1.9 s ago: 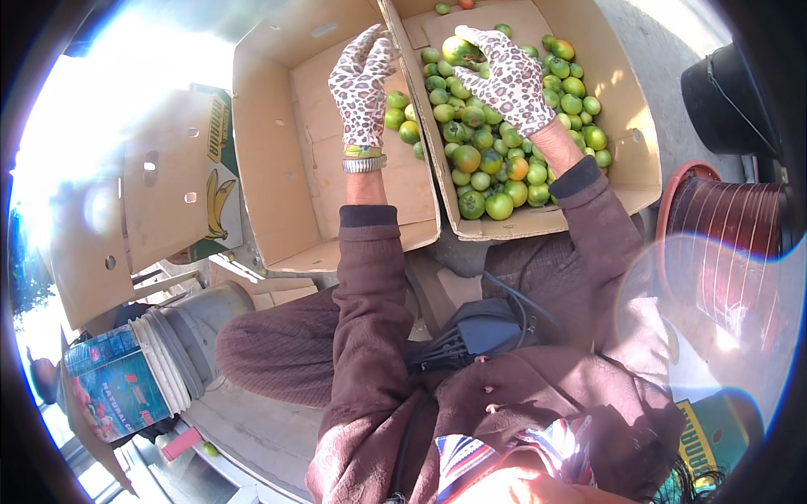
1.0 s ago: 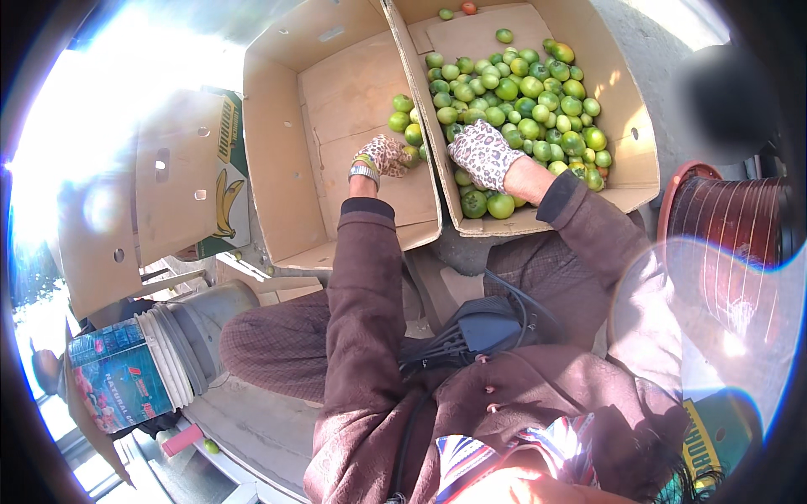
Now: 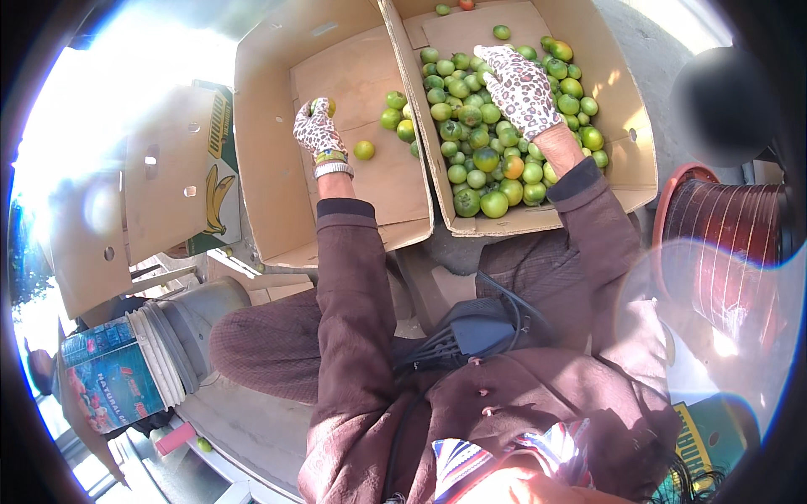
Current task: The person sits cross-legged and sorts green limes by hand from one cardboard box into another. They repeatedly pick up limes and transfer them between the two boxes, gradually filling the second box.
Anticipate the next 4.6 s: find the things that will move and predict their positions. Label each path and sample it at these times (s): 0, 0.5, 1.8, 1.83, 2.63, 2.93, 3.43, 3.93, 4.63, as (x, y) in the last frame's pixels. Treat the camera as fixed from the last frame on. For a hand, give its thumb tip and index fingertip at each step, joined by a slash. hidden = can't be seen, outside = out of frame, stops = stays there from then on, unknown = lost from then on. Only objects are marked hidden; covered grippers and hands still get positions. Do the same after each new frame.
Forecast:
green fruit with orange blush: (328, 108) (375, 134) (392, 143) stops
small green round fruit: hidden hidden (526, 93) (526, 91) (367, 90) (382, 122) (371, 129) (361, 136) hidden
left hand: (332, 97)/(324, 96) (374, 122)/(373, 117) (382, 111)/(376, 123) (379, 108)/(367, 118) (365, 74)/(366, 71) (380, 113)/(378, 115) (350, 76)/(345, 72) (325, 92)/(323, 89) (428, 73)/(427, 52)
right hand: (492, 75)/(483, 53) (530, 106)/(527, 101) (529, 102)/(528, 82) (526, 101)/(525, 80) (489, 61)/(483, 37) (538, 72)/(536, 64) (547, 94)/(547, 86) (543, 96)/(543, 86) (441, 92)/(431, 63)

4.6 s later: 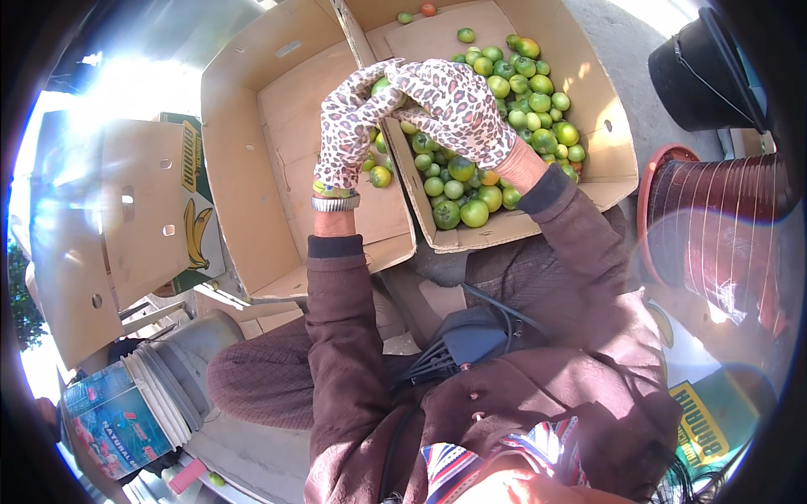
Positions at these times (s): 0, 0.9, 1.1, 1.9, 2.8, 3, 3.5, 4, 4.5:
small green round fruit: (382, 88) (333, 155) (333, 155) (333, 155) hidden hidden hidden hidden hidden
light green round fruit: hidden hidden (483, 42) hidden hidden (350, 187) stops
pale green round fruit: hidden hidden hidden hidden (394, 94) (336, 82) (353, 142) hidden hidden
orange and green round fruit: (488, 176) (488, 176) (488, 176) (488, 176) (488, 176) (488, 176) (488, 176) (447, 134) (386, 81)
left hand: (394, 85)/(391, 63) (317, 112)/(309, 106) (339, 75)/(342, 61) (336, 160)/(325, 162) (392, 94)/(390, 68) (340, 90)/(337, 76) (347, 135)/(342, 124) (347, 88)/(350, 76) (370, 86)/(375, 65)
right hand: (410, 105)/(396, 75) (530, 88)/(536, 74) (476, 60)/(484, 29) (515, 77)/(513, 67) (407, 105)/(395, 67) (443, 73)/(430, 43) (504, 78)/(499, 65) (492, 180)/(489, 164) (389, 99)/(384, 63)

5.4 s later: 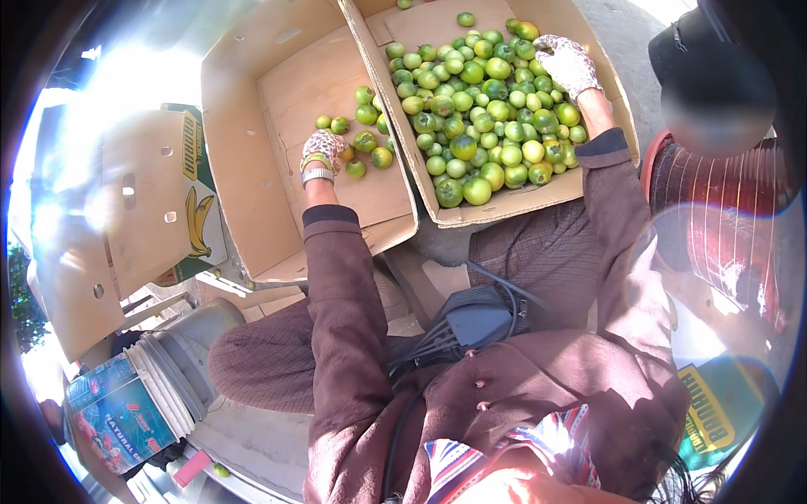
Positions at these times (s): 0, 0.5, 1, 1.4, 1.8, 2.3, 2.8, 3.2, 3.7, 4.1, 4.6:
yellow-green round fruit: (569, 113) (540, 104) (490, 93) (422, 84) (389, 141) (371, 174) (370, 169) hidden hidden hidden hidden
light green round fruit: hidden hidden hidden hidden hidden hidden hidden hidden (455, 49) (398, 94) (357, 133)
left hand: (344, 146)/(336, 144) (344, 95)/(343, 93) (339, 80)/(341, 73) (429, 78)/(429, 51) (364, 135)/(358, 131) (375, 132)/(369, 128) (400, 64)/(394, 59) (388, 60)/(386, 57) (371, 46)/(378, 32) (332, 80)/(335, 69) (350, 102)/(346, 100)
right hand: (540, 55)/(537, 44) (548, 125)/(546, 115) (536, 121)/(544, 107) (437, 109)/(443, 59) (548, 144)/(551, 134) (553, 133)/(557, 124) (548, 145)/(555, 137) (525, 132)/(536, 109) (452, 67)/(457, 36) (469, 84)/(466, 61) (496, 131)/(491, 114)

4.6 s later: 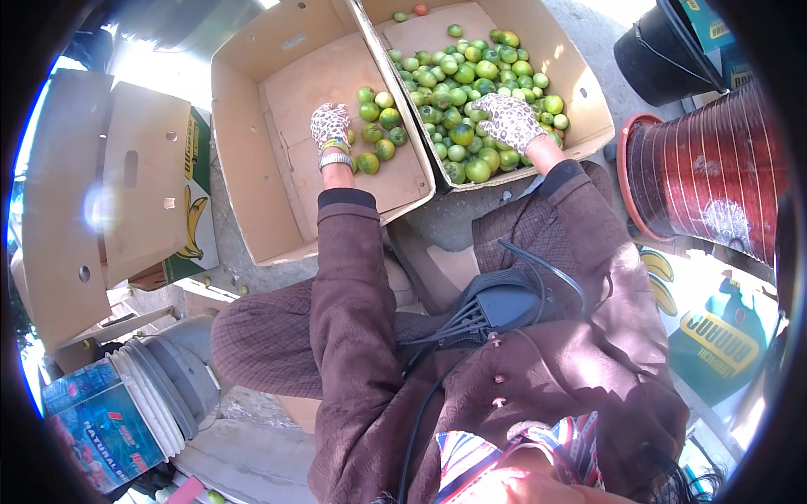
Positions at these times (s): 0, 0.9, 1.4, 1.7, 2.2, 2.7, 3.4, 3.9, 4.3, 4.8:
left hand: (343, 105)/(338, 105) (367, 60)/(373, 43) (361, 119)/(353, 118) (355, 124)/(350, 125) (338, 92)/(340, 88) (351, 78)/(351, 75) (363, 67)/(360, 47) (353, 103)/(350, 99) (333, 77)/(336, 75) (337, 77)/(344, 73)
right hand: (481, 122)/(476, 109) (380, 82)/(373, 47) (497, 109)/(490, 93) (494, 109)/(488, 95) (501, 101)/(497, 87) (488, 110)/(480, 101) (378, 77)/(375, 49) (466, 95)/(463, 81) (490, 139)/(486, 131) (476, 183)/(488, 172)

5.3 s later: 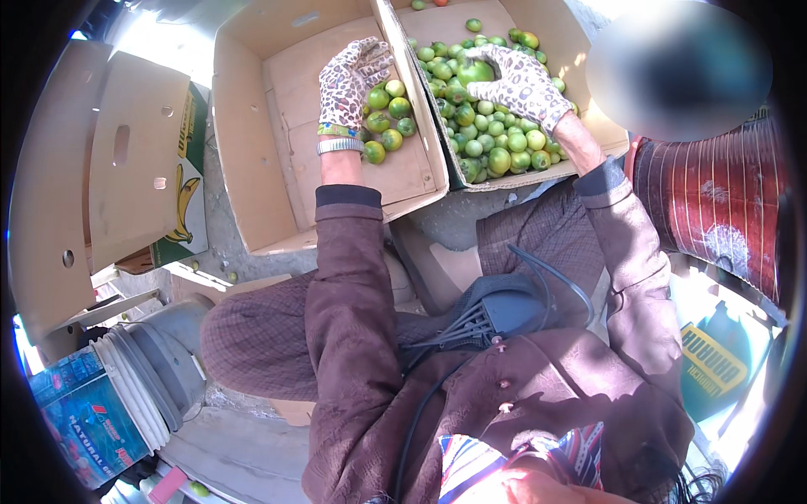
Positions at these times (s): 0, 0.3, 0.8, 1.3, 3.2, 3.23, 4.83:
large green round fruit: (475, 73) (384, 56) (400, 105) (412, 143) stops
large green round fruit: hidden hidden hidden (498, 162) (519, 163) (520, 163) (402, 175)
left hand: (362, 50)/(375, 43) (401, 53)/(388, 28) (421, 153)/(423, 138) (372, 85)/(375, 82) (370, 68)/(379, 66) (370, 62)/(381, 60) (400, 87)/(411, 84)
right hand: (469, 93)/(470, 62) (402, 69)/(393, 46) (474, 94)/(470, 78) (519, 142)/(514, 134) (498, 163)/(500, 144) (499, 158)/(503, 138) (528, 131)/(530, 112)

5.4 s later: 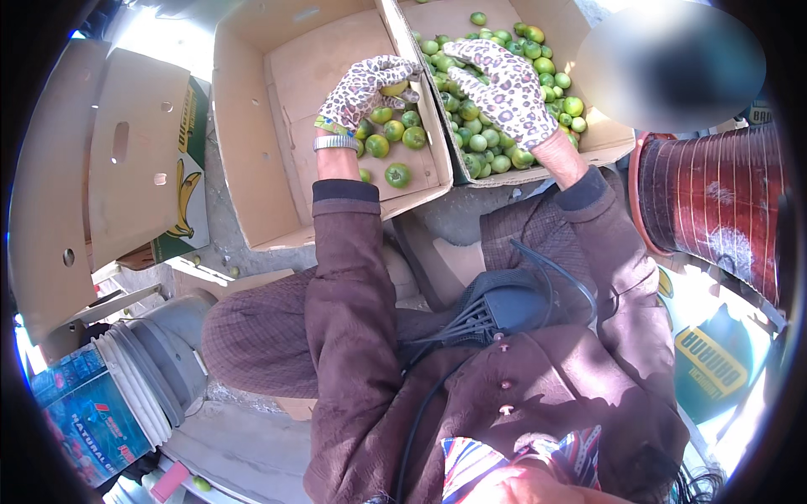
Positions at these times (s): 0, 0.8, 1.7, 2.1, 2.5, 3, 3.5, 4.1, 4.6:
yellow-green round fruit: (395, 86) (421, 162) stops
green round fruit: hidden hidden (384, 92) (380, 147) stops
green fruit with orange blush: hidden hidden hidden hidden (557, 136) (555, 122) (386, 71) (360, 176) (373, 192)
left hand: (405, 72)/(416, 67) (371, 69)/(374, 73) (395, 79)/(401, 77) (384, 140)/(386, 135) (378, 76)/(378, 75) (362, 44)/(371, 42) (384, 49)/(396, 42) (380, 156)/(377, 152) (343, 102)/(344, 100)
right hand: (454, 72)/(448, 47) (481, 109)/(481, 97) (437, 77)/(435, 46) (486, 90)/(485, 74) (578, 124)/(574, 110) (558, 130)/(553, 110) (425, 87)/(414, 49) (533, 133)/(532, 116) (545, 118)/(542, 105)

